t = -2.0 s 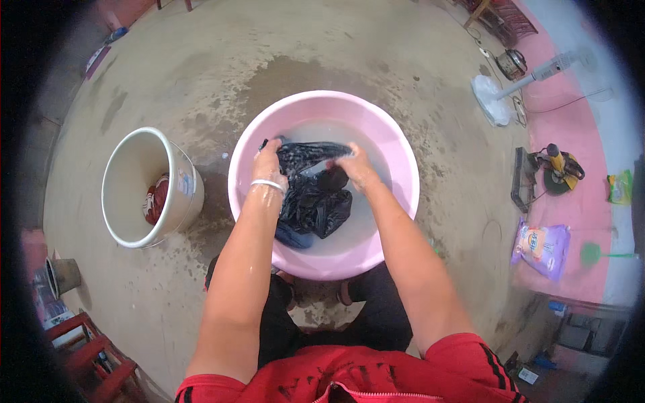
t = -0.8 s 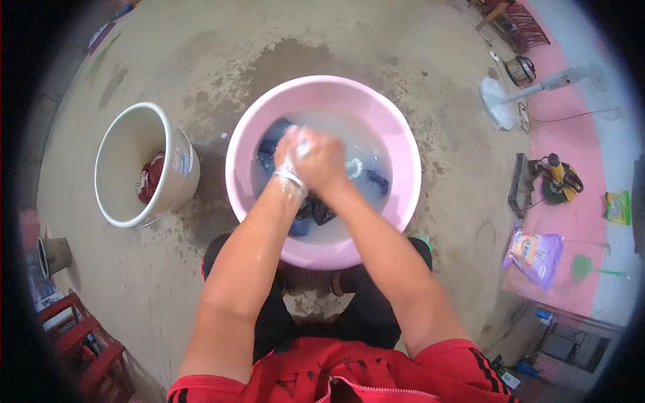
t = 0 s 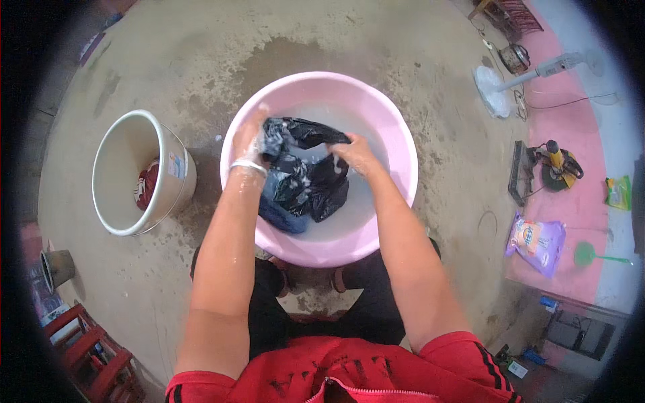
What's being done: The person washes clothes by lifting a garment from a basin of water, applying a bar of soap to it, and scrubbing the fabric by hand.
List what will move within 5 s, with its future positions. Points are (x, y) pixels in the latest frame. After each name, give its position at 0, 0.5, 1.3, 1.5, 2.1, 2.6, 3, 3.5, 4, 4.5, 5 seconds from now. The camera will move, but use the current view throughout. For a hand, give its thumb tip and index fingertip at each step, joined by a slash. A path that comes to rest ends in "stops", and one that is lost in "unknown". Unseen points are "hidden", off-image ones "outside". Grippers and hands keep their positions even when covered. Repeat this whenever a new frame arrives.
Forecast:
black garment: (310, 166) (308, 196) (331, 156) (310, 149) (307, 168) (298, 147) (307, 169) (343, 152) (333, 188) (311, 155) (323, 184)
left hand: (272, 112)/(279, 114) (292, 125)/(300, 127) (296, 120)/(302, 120) (301, 124)/(311, 126) (290, 110)/(296, 122) (286, 113)/(296, 121) (311, 125)/(321, 127) (321, 161)/(306, 151) (329, 125)/(339, 130) (295, 120)/(300, 120) (311, 120)/(321, 129)
right hand: (322, 152)/(326, 146) (286, 134)/(290, 136) (362, 128)/(356, 109) (287, 158)/(299, 147) (326, 162)/(324, 166) (304, 164)/(303, 160) (298, 151)/(304, 156) (390, 119)/(385, 118) (321, 134)/(327, 140) (332, 165)/(340, 165) (306, 141)/(311, 132)

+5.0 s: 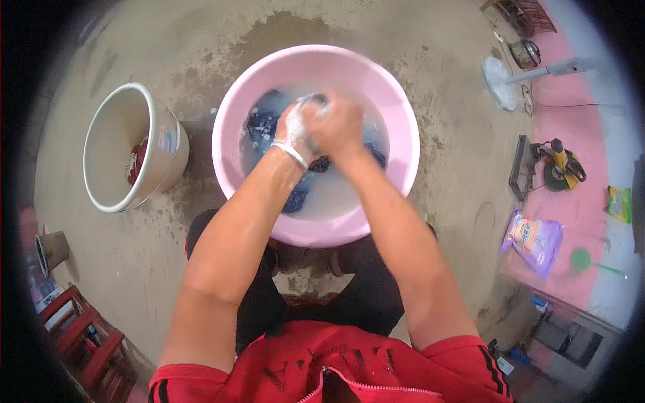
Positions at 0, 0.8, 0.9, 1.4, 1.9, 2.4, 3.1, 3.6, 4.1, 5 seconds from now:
black garment: (319, 159) (480, 89) (494, 85) (338, 148) (329, 135) (348, 151) (331, 138) (336, 159) (349, 135) (320, 153)
left hand: (309, 91)/(320, 101) (330, 124)/(340, 100) (328, 126)/(336, 113) (340, 115)/(342, 117) (301, 94)/(301, 93) (310, 96)/(321, 100) (305, 88)/(312, 90) (331, 93)/(342, 101) (316, 87)/(321, 90) (335, 120)/(334, 118)

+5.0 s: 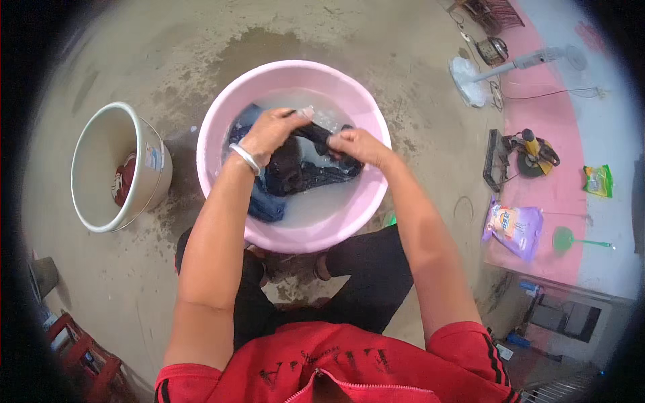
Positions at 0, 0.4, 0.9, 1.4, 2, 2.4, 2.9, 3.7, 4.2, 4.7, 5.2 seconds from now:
black garment: (304, 161) (302, 161) (303, 153) (300, 166) (358, 167) (326, 170) (307, 153) (316, 169) (302, 156) (338, 167) (341, 157)
left hand: (318, 131)/(315, 128) (283, 114)/(289, 118) (295, 98)/(303, 113) (292, 140)/(292, 137) (294, 104)/(317, 109) (309, 113)/(320, 115) (261, 84)/(272, 88) (305, 126)/(309, 129) (262, 105)/(270, 106) (277, 108)/(295, 110) (318, 131)/(314, 145)
right hand: (332, 136)/(336, 143) (303, 146)/(299, 139) (320, 141)/(315, 157) (324, 182)/(322, 178) (280, 124)/(282, 129) (317, 106)/(314, 115) (321, 129)/(318, 132) (318, 103)/(315, 108) (323, 112)/(324, 124) (285, 113)/(284, 126) (390, 114)/(387, 108)

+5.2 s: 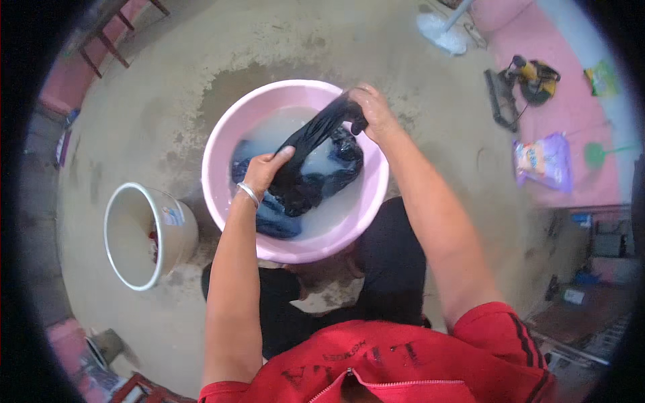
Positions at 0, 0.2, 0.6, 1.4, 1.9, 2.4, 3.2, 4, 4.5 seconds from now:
black garment: (314, 161) (302, 168) (273, 193) (279, 159) (303, 172) (282, 168) (297, 171) (312, 161) (312, 159)
left hand: (285, 147)/(291, 160) (271, 162)/(283, 162) (297, 165)/(305, 160) (273, 127)/(285, 131) (279, 122)/(292, 127) (253, 126)/(268, 128) (281, 165)/(290, 156) (274, 134)/(289, 135) (303, 173)/(293, 164)
right hand: (338, 102)/(336, 98) (280, 190)/(282, 193) (283, 175)/(291, 178) (279, 157)/(287, 162) (297, 140)/(312, 146) (290, 158)/(288, 153) (303, 150)/(304, 147) (267, 146)/(273, 154) (332, 126)/(330, 121)

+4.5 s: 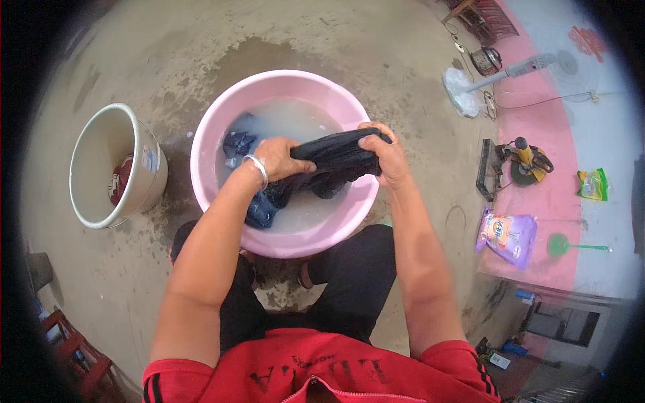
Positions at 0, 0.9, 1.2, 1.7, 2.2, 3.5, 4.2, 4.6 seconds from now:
black garment: (328, 161) (314, 169) (323, 168) (320, 166) (310, 168) (330, 172) (319, 151) (333, 160)
left hand: (314, 171)/(304, 157) (306, 117)/(311, 130) (292, 164)/(292, 153) (307, 123)/(317, 129) (298, 111)/(298, 130) (310, 168)/(315, 151) (284, 118)/(294, 117) (299, 120)/(312, 120)
right hand: (363, 140)/(361, 135) (317, 124)/(318, 134) (359, 150)/(358, 144) (297, 145)/(302, 146) (311, 147)/(311, 157) (378, 123)/(373, 133) (336, 118)/(335, 115) (283, 123)/(284, 130)

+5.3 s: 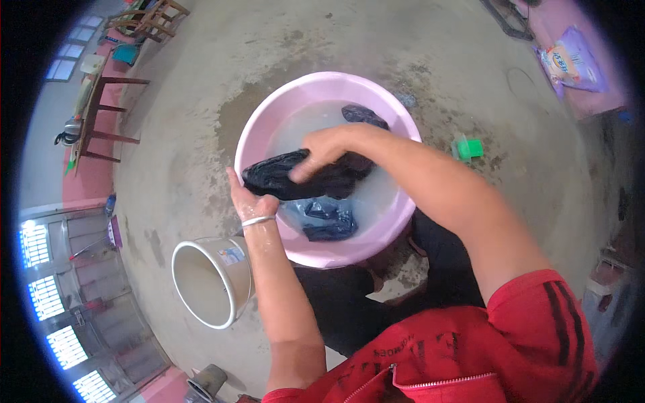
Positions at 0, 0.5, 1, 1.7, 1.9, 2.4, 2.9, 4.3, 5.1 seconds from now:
black garment: (307, 176) (327, 155) (312, 176) (305, 170) (320, 170) (299, 188) (322, 159) (318, 177) (308, 184)
left hand: (233, 166)/(257, 152) (235, 172)/(255, 155) (253, 157)/(273, 146) (262, 172)/(270, 161) (251, 174)/(262, 156) (229, 168)/(251, 155) (244, 172)/(256, 158) (248, 167)/(262, 157) (244, 173)/(253, 163)
right hand: (292, 169)/(306, 162) (239, 186)/(252, 189) (273, 142)/(282, 144) (287, 108)/(286, 104) (250, 171)/(251, 167) (273, 166)/(280, 158) (248, 169)/(246, 160) (247, 196)/(249, 189) (278, 151)/(300, 148)

